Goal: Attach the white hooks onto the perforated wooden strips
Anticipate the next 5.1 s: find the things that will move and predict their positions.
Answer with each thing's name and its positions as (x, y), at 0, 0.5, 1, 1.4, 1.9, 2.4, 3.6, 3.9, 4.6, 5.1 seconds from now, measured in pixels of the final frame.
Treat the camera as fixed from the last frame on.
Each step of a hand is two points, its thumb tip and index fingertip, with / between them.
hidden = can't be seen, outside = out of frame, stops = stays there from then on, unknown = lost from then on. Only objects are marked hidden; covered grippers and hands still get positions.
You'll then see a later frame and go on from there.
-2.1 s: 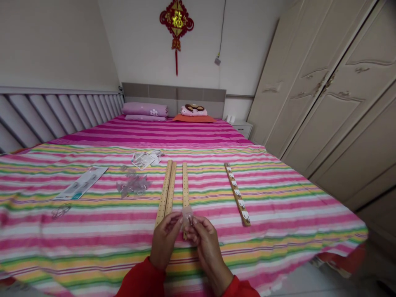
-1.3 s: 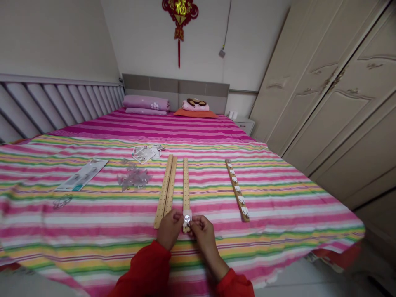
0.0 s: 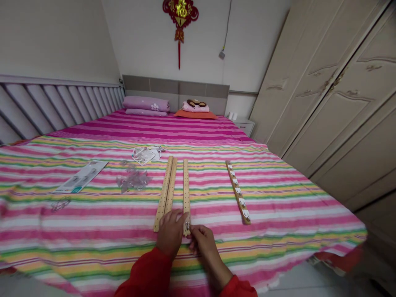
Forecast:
clear adhesive hook: hidden hidden hidden hidden (141, 188) (178, 204) (188, 217) (187, 220) (185, 212) (187, 205)
left hand: (179, 224)/(188, 214) (176, 227)/(186, 216) (149, 197)/(150, 190) (138, 191)/(144, 184) (143, 193)/(146, 192) (169, 214)/(177, 212) (185, 216)/(182, 215) (186, 219)/(184, 218) (182, 210)/(180, 216) (185, 201)/(183, 201)
right hand: (190, 224)/(190, 232) (189, 226)/(189, 233) (197, 217)/(198, 228) (191, 213)/(193, 218) (189, 211)/(190, 217) (189, 206)/(188, 214) (197, 204)/(188, 212) (193, 209)/(188, 210) (190, 214)/(188, 214) (190, 206)/(192, 206)

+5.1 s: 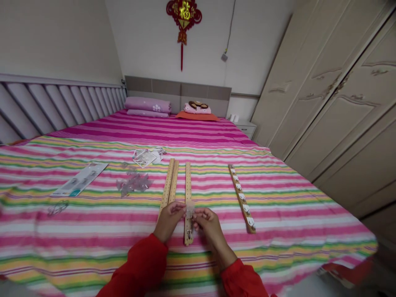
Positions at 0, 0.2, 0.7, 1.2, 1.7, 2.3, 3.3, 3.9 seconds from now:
right hand: (193, 214)/(195, 213) (193, 210)/(195, 213) (192, 211)/(194, 214) (193, 213)/(194, 214) (193, 212)/(192, 208) (192, 213)/(187, 206) (195, 210)/(194, 208) (197, 208)/(195, 208)

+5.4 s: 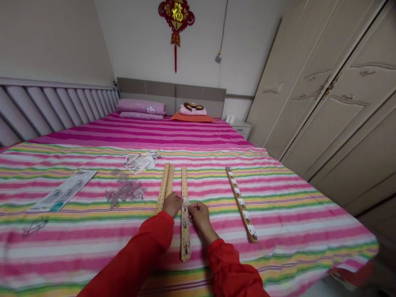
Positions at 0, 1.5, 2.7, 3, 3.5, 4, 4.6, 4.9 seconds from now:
clear adhesive hook: hidden hidden (142, 195) (162, 199) (185, 204) (187, 196) (185, 192) (185, 192)
left hand: (183, 201)/(182, 200) (182, 200)/(181, 198) (148, 198)/(147, 198) (167, 205)/(163, 202) (187, 211)/(184, 203) (186, 192)/(183, 192) (182, 190)/(181, 190) (181, 190)/(182, 190)

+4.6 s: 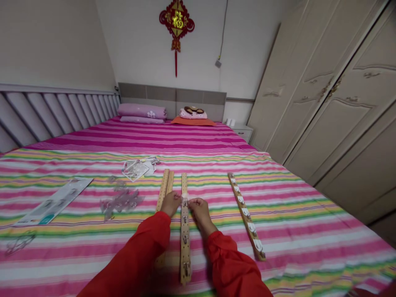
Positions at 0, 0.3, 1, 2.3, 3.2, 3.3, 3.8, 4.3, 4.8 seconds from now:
clear adhesive hook: hidden hidden hidden hidden hidden (123, 206) (143, 211) (149, 219) (152, 227)
right hand: (189, 203)/(190, 204) (189, 203)/(190, 204) (188, 202)/(189, 203) (187, 203)/(190, 203) (193, 203)/(194, 210) (194, 205)/(195, 211) (197, 223)/(198, 230) (191, 279)/(188, 288) (190, 286)/(190, 296)

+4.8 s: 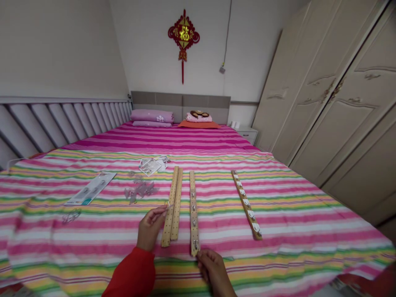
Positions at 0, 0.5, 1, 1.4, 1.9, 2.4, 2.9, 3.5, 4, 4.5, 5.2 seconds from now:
clear adhesive hook: (169, 205) (177, 204) (192, 213) (195, 220) (195, 215) (196, 218) (196, 211) (190, 216) (188, 211) (191, 205) (195, 183)
left hand: (167, 213)/(164, 212) (174, 210)/(170, 208) (187, 218)/(187, 215) (191, 222)/(194, 220) (187, 214)/(191, 219) (191, 220)/(191, 218) (191, 213)/(186, 211) (184, 213)/(181, 210) (184, 207)/(182, 205) (191, 200)/(187, 202) (196, 183)/(192, 182)
right hand: (199, 250)/(199, 260) (211, 240)/(213, 253) (202, 218)/(196, 210) (199, 215)/(195, 209) (203, 209)/(203, 216) (201, 211)/(198, 211) (196, 220)/(193, 205) (200, 217)/(198, 206) (194, 219)/(193, 208) (197, 210)/(193, 205) (198, 183)/(198, 186)

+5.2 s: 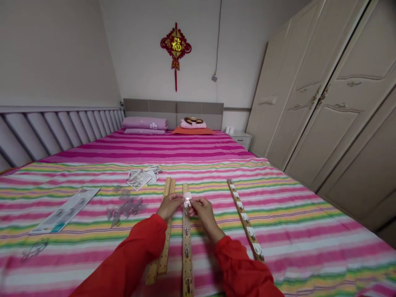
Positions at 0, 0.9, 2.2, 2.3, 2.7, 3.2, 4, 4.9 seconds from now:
perforated wooden strip: (186, 232) (186, 232) (186, 232) (186, 232) (187, 229) (188, 245) stops
clear adhesive hook: (187, 200) (186, 201) (186, 203) (186, 203) (186, 203) (187, 220) stops
clear adhesive hook: hidden hidden hidden hidden hidden hidden (111, 220) (160, 221)
right hand: (190, 199)/(191, 203) (189, 198)/(191, 201) (188, 202)/(191, 202) (188, 202)/(190, 203) (189, 204)/(190, 206) (189, 219)/(190, 222) (193, 213)/(193, 224) (195, 215)/(195, 221)

